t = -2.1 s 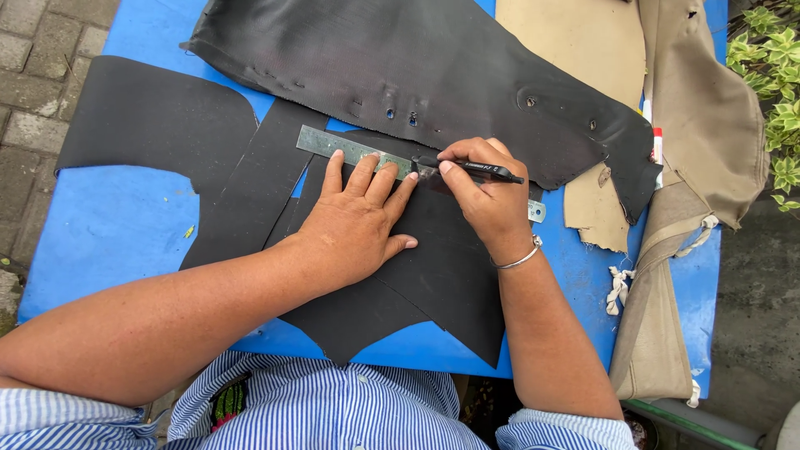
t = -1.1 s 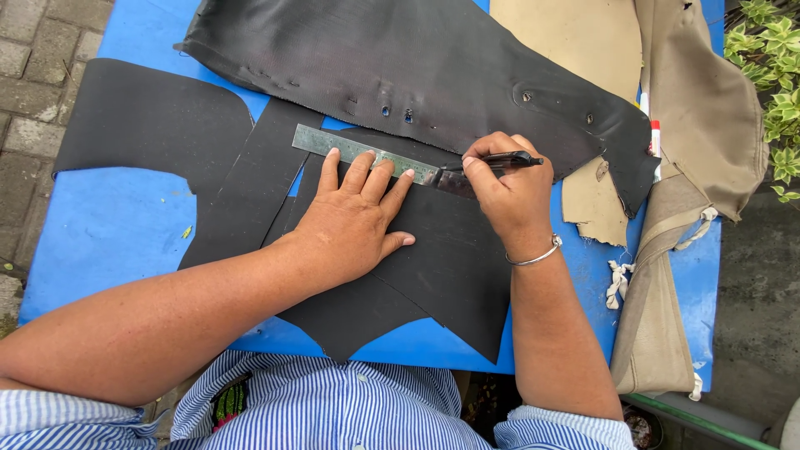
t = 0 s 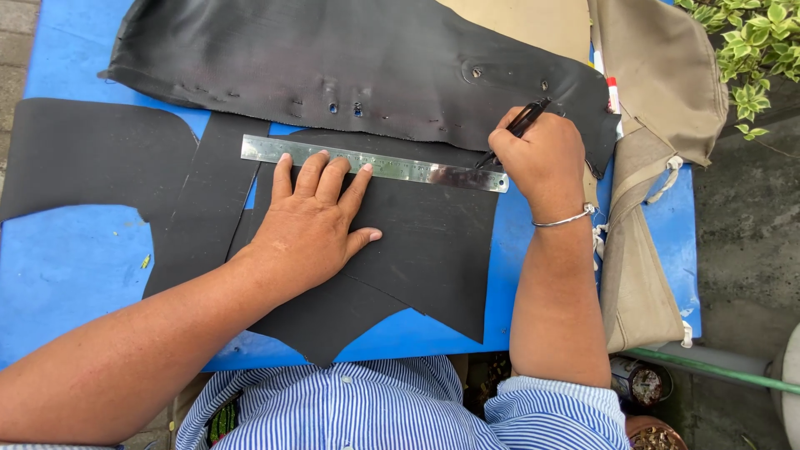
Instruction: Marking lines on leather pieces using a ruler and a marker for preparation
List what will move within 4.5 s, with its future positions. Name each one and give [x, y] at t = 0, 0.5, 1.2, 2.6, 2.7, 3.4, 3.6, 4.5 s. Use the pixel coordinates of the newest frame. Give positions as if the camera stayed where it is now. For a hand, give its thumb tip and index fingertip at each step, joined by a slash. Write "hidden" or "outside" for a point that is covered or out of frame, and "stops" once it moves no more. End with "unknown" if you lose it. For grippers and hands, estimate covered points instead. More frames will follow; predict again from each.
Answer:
black pen: [515, 129] [529, 127] [411, 148] [473, 133] [451, 141] [493, 130] [431, 155] [417, 140]
left hand: [378, 232]/[365, 173] [377, 231]/[366, 170] [378, 234]/[365, 172] [381, 226]/[365, 163] [382, 226]/[366, 163] [376, 216]/[363, 157] [367, 208]/[359, 157] [338, 156]/[334, 141]
right hand: [504, 143]/[498, 147] [523, 142]/[519, 149] [384, 147]/[382, 142] [445, 138]/[449, 141] [424, 141]/[425, 144] [458, 132]/[459, 126] [410, 157]/[398, 139] [403, 168]/[397, 148]

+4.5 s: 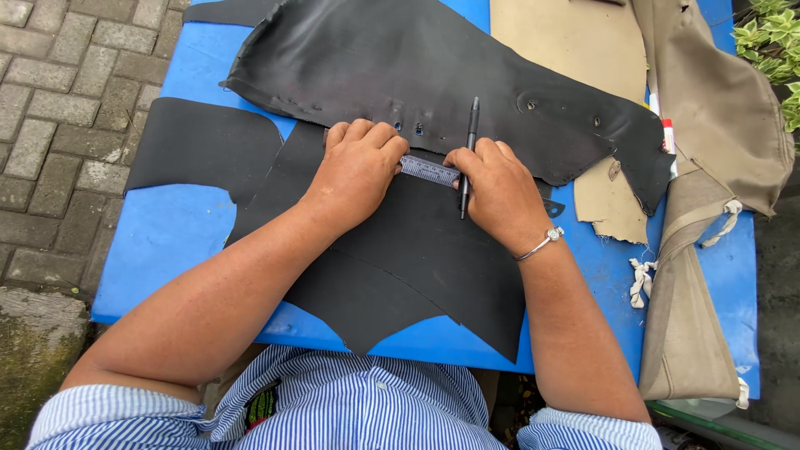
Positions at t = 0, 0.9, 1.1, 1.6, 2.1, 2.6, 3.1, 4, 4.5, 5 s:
steel ruler: [438, 172] [435, 182] [434, 187] [430, 190] [431, 190] [422, 189] [422, 188] [425, 190] stops
black pen: [470, 157] [464, 172] [463, 178] [461, 184] [463, 170] [384, 123] [377, 138] [443, 151] [506, 167] [543, 166]
left hand: [397, 166]/[395, 153] [416, 223]/[428, 178] [416, 228]/[425, 182] [419, 231]/[420, 188] [429, 245]/[427, 198] [422, 247]/[422, 197] [422, 246]/[419, 203] [423, 249]/[422, 198] stops
right hand: [454, 182]/[451, 164] [454, 188]/[451, 183] [451, 195]/[452, 188] [451, 205]/[444, 190] [437, 166]/[434, 143] [355, 129]/[355, 130] [348, 147]/[344, 141] [428, 159]/[430, 164] [489, 176]/[487, 182] [531, 172]/[536, 194]

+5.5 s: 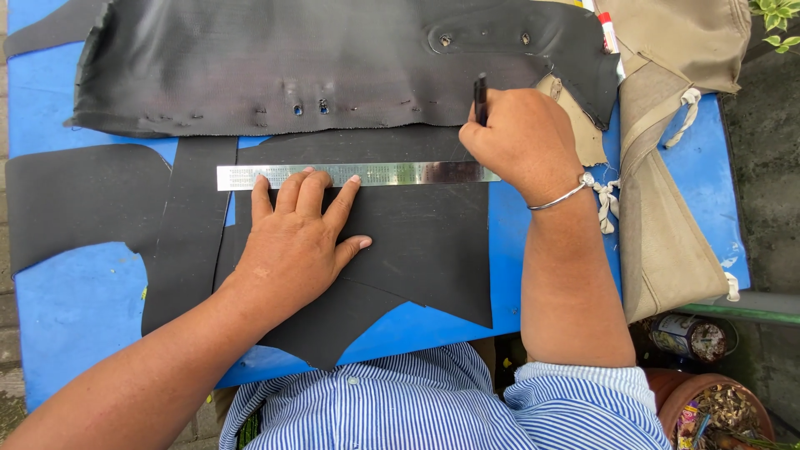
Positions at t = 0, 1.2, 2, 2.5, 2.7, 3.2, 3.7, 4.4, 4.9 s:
steel ruler: [356, 174] [353, 176] [351, 178] [355, 178] [355, 177] [353, 180] [352, 195] [356, 203] [353, 202]
black pen: [481, 108] [374, 153] [379, 155] [379, 151] [378, 150] [379, 157] [383, 176] [380, 189] [338, 177]
left hand: [364, 239]/[353, 182] [368, 241]/[351, 181] [329, 190]/[327, 169] [327, 190]/[321, 166] [329, 190]/[322, 166] [318, 184]/[324, 178] [316, 203]/[326, 197] [334, 234]/[334, 212] [368, 262]/[349, 205]
right hand: [476, 123]/[484, 144] [361, 157]/[361, 163] [370, 165]/[358, 149] [377, 185]/[362, 152] [378, 184]/[361, 154] [378, 179]/[369, 171] [379, 193]/[373, 187] [373, 205]/[365, 197] [307, 183]/[303, 175]

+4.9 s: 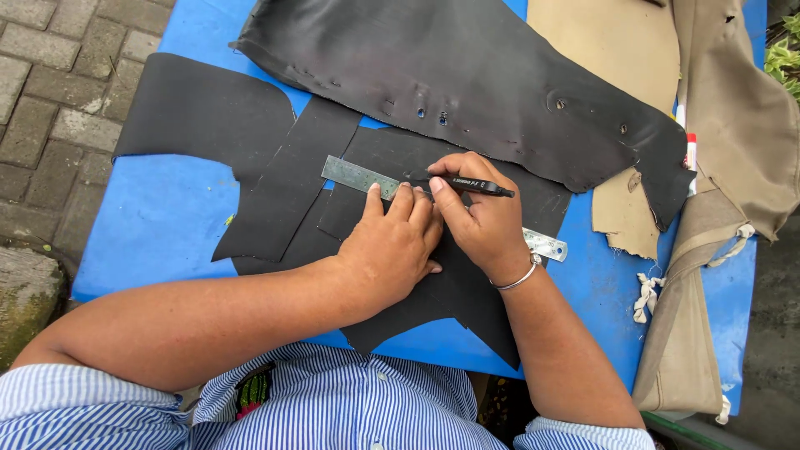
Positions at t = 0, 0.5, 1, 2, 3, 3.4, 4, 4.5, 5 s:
black pen: [462, 184] [459, 178] [423, 185] [527, 189] [561, 192] [563, 190] [486, 176] [477, 174] [464, 172]
right hand: [433, 178]/[431, 170] [435, 173]/[432, 170] [401, 186]/[399, 171] [502, 192]/[506, 193] [549, 196]/[563, 222] [551, 196]/[565, 221] [482, 187]/[491, 197] [452, 171]/[453, 173] [436, 169]/[435, 163]

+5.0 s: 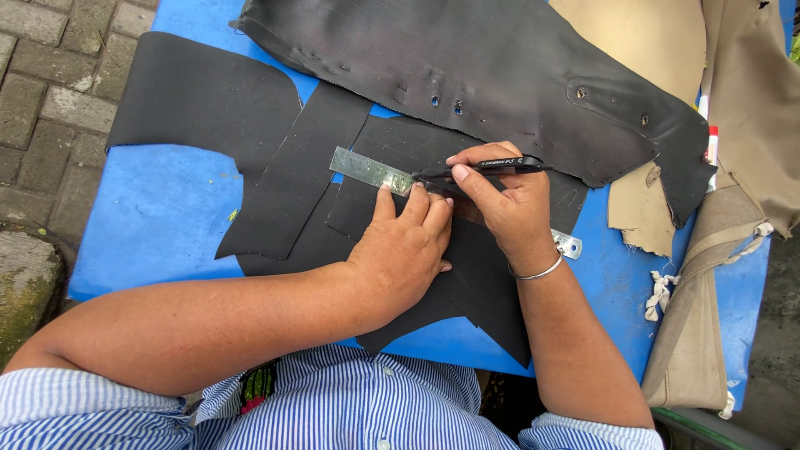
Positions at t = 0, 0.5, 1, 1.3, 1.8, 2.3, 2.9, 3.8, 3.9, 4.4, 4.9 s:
black pen: [485, 169] [457, 179] [447, 183] [442, 181] [457, 177] [467, 181] [530, 190] [577, 207] [572, 209] [600, 201] [594, 203]
right hand: [455, 165]/[454, 158] [430, 176]/[426, 158] [440, 185]/[432, 167] [428, 187]/[430, 170] [445, 180]/[445, 166] [454, 181]/[455, 172] [491, 185]/[495, 188] [536, 198]/[537, 206] [534, 196]/[535, 204] [557, 195]/[558, 201] [549, 197]/[551, 205]

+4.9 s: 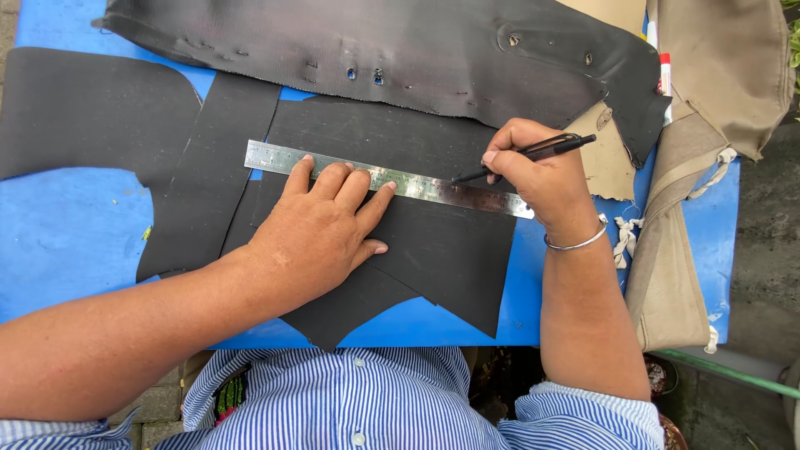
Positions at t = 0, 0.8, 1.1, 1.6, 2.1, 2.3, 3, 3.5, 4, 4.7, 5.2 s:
black pen: [528, 156] [504, 157] [483, 170] [479, 160] [452, 171] [459, 168] [483, 160] [496, 160] [477, 167] [532, 147] [525, 155]
left hand: [382, 245]/[384, 193] [383, 245]/[385, 193] [382, 246]/[384, 194] [381, 245]/[383, 193] [380, 245]/[383, 192] [379, 246]/[382, 195] [378, 245]/[381, 194] [380, 245]/[382, 193] [368, 195]/[365, 175] [361, 187]/[365, 167] [360, 187]/[355, 167]
right hand: [482, 158]/[486, 165] [478, 155]/[491, 171] [450, 159]/[460, 174] [437, 147]/[440, 162] [428, 172]/[415, 163] [442, 169]/[427, 153] [460, 164]/[463, 154] [469, 163]/[472, 153] [447, 171]/[450, 159] [506, 147]/[506, 139] [495, 157]/[495, 150]

